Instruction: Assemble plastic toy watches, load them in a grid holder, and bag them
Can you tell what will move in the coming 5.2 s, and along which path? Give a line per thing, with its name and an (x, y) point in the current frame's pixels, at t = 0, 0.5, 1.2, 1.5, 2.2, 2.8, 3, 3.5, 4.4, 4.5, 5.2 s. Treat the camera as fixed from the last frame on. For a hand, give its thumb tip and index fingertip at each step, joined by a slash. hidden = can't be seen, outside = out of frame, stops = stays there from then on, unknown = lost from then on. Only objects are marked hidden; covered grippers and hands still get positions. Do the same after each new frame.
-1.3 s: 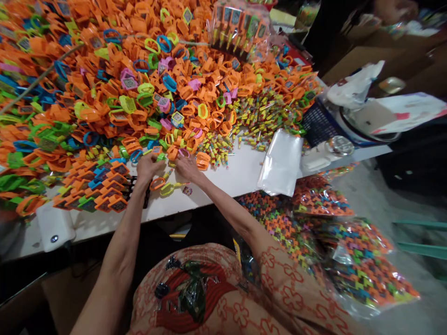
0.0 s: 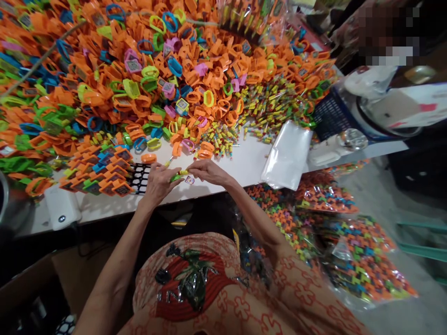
green toy watch: (177, 177) (170, 174) (187, 181) stops
orange toy watch: (149, 158) (152, 158) (157, 158) (163, 166) (174, 182) (176, 181) (176, 185) (175, 179) (165, 161) stops
yellow toy watch: (154, 144) (154, 144) (154, 144) (154, 144) (154, 144) (154, 144) (154, 144) (154, 144) (154, 144) (156, 144) (169, 174)
small yellow pen insert: (184, 173) (182, 170) (192, 168) stops
small yellow pen insert: hidden hidden hidden hidden hidden hidden hidden hidden hidden (220, 155) (188, 164)
left hand: (183, 177)/(180, 171) (169, 167)/(167, 159) (162, 157)/(154, 159) (162, 165)/(159, 163) (178, 181)/(176, 183) (179, 182)/(180, 183) (183, 182)/(179, 186) (183, 163)/(176, 180) (156, 146)/(157, 143) (156, 146)/(157, 142) (182, 175)/(175, 179)
right hand: (187, 172)/(186, 177) (188, 164)/(187, 166) (227, 153)/(231, 152) (223, 148)/(225, 148) (178, 174)/(180, 172) (178, 175)/(183, 175) (177, 178)/(183, 178) (179, 170)/(184, 172) (220, 155)/(223, 153) (221, 156)/(222, 153) (180, 170)/(186, 166)

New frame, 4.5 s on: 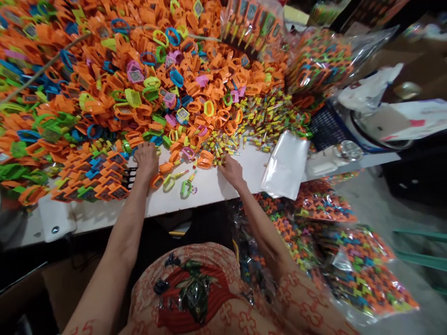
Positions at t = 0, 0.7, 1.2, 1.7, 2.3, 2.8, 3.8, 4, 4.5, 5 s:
yellow toy watch: (156, 152) (173, 183) (164, 189) (166, 192) (168, 190) (168, 188) (172, 172) stops
blue toy watch: hidden hidden hidden hidden hidden hidden (151, 150) (160, 166) (168, 187) (138, 216)
small yellow pen insert: (221, 163) (189, 173) (172, 183) (174, 179) (174, 182) (175, 183) (183, 166) (183, 166) hidden hidden
small yellow pen insert: hidden hidden hidden hidden hidden hidden hidden (219, 154) (183, 166) (168, 193)
left hand: (157, 154)/(158, 149) (183, 185)/(175, 188) (175, 188)/(169, 188) (178, 192)/(173, 190) (179, 188)/(176, 183) (178, 187)/(173, 188) (155, 153)/(151, 152) (167, 165)/(161, 162) (177, 180)/(174, 182) (165, 196)/(166, 197)
right hand: (222, 165)/(222, 161) (181, 180)/(187, 175) (168, 187)/(175, 183) (176, 181)/(178, 178) (174, 175)/(183, 173) (175, 179)/(183, 178) (226, 157)/(225, 156) (222, 157)/(219, 154) (174, 174)/(181, 173) (166, 193)/(165, 190)

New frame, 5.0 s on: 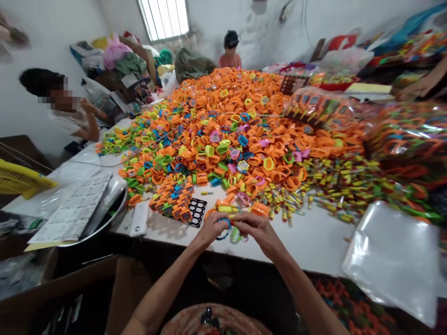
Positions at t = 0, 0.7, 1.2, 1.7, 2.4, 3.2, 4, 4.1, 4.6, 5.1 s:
blue toy watch: (223, 228) (221, 257) (211, 249) (207, 259) (205, 252) (212, 247) (223, 239) (223, 234) (227, 216) (227, 216)
small yellow pen insert: (233, 222) (225, 233) (220, 241) (220, 253) (217, 244) (224, 241) hidden hidden hidden (236, 207)
small yellow pen insert: (206, 194) (206, 194) (206, 194) (206, 194) (206, 194) (206, 194) (206, 194) (206, 194) (208, 186) (241, 187)
left hand: (228, 225)/(227, 227) (227, 250)/(226, 250) (218, 241)/(218, 241) (219, 248)/(215, 249) (215, 228)/(212, 242) (224, 230)/(218, 243) (239, 246)/(224, 246) (237, 239)/(224, 241) (210, 190)/(209, 183) (214, 174)/(212, 170)
right hand: (232, 221)/(229, 219) (231, 248)/(229, 244) (219, 244)/(219, 239) (217, 255)/(218, 249) (215, 247)/(215, 240) (224, 241)/(223, 240) (231, 240)/(231, 243) (230, 236)/(230, 239) (210, 187)/(208, 187) (241, 189)/(243, 190)

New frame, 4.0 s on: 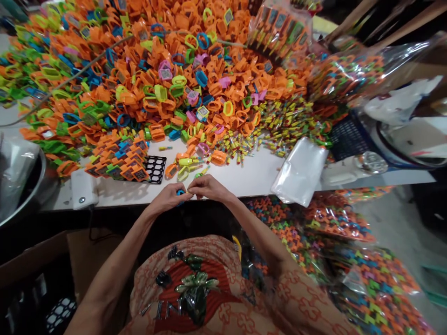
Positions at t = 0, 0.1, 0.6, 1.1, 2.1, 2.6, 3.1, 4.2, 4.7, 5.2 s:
black grid holder with toy watches: (124, 159) (124, 159) (124, 159) (124, 159) (124, 159) (124, 159) (124, 159) (120, 170) (118, 180) (117, 180)
blue toy watch: (180, 193) (180, 189) (185, 169) stops
orange toy watch: hidden hidden (157, 128) (150, 127) (173, 172) (170, 187) (172, 197) (168, 167) (148, 181) (146, 177)
small yellow pen insert: (164, 149) (164, 149) (163, 144) (199, 140) (181, 164) (178, 179) (184, 191) hidden hidden hidden
left hand: (196, 196)/(183, 199) (193, 190)/(182, 195) (164, 148)/(163, 140) (168, 129)/(165, 125) (185, 171)/(182, 170) (182, 183)/(179, 180) (185, 195)/(184, 194) (137, 178)/(136, 163) (137, 190)/(134, 172) (137, 191)/(134, 173)
right hand: (188, 192)/(189, 195) (187, 189)/(188, 191) (165, 145)/(163, 145) (198, 143)/(200, 144) (184, 166)/(185, 168) (177, 179)/(179, 184) (178, 193)/(184, 197) (173, 179)/(172, 178) (148, 193)/(149, 191) (145, 190)/(147, 189)

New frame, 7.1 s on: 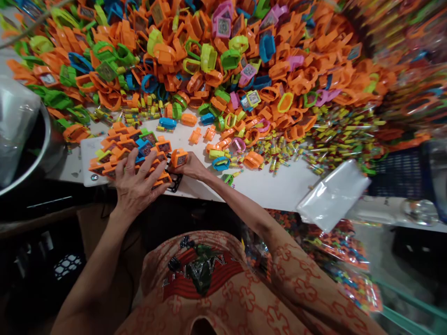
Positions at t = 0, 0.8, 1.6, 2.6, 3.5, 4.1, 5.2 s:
black grid holder with toy watches: (135, 160) (145, 162) (144, 156) (150, 156) (152, 145) (151, 142) (154, 150)
orange toy watch: (180, 159) (171, 166) hidden hidden hidden hidden hidden
yellow toy watch: (217, 154) (217, 154) (217, 154) (217, 154) (199, 151) (182, 170) (176, 171)
blue toy watch: (221, 165) (221, 165) (173, 166) (178, 163) hidden hidden hidden
yellow-green toy watch: hidden hidden (212, 165) (191, 153) (191, 137) stops
left hand: (169, 182)/(165, 163) (170, 176)/(173, 158) (170, 181)/(176, 162) (177, 174)/(179, 151) (175, 161)/(175, 142) (175, 162)/(176, 143) (181, 169)/(181, 149)
right hand: (172, 169)/(175, 168) (243, 157)/(233, 153) (177, 172)/(172, 169) (182, 164)/(182, 161) (197, 168)/(196, 163) (180, 177)/(177, 176) (192, 175)/(186, 168)

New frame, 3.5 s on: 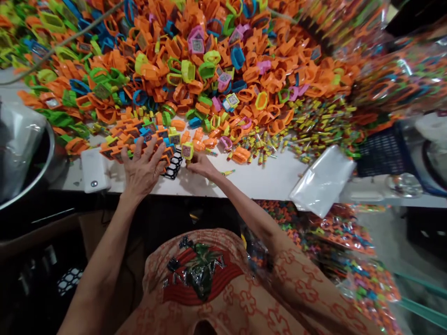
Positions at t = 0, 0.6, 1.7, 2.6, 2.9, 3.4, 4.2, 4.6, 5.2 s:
green toy watch: (218, 176) (218, 176) (218, 176) (187, 153) (181, 155) (174, 165) stops
yellow toy watch: (188, 151) (175, 169) (169, 171) (169, 167) (169, 167) hidden hidden hidden hidden
orange toy watch: (199, 145) (199, 145) (199, 145) (199, 145) (199, 145) (199, 145) (183, 149) (183, 157) (172, 162)
left hand: (165, 160)/(165, 143) (165, 161)/(166, 145) (171, 166)/(170, 149) (175, 167)/(172, 162) (174, 168)/(172, 163) (175, 170)/(175, 159) (172, 172)/(174, 163) (172, 172)/(173, 162) (172, 172)/(173, 158)
right hand: (188, 166)/(187, 162) (174, 176)/(171, 176) (184, 173)/(179, 168) (178, 170)/(180, 168) (176, 168)/(180, 168) (207, 154)/(202, 150) (175, 166)/(178, 164) (176, 168)/(177, 167) (169, 119)/(165, 121)

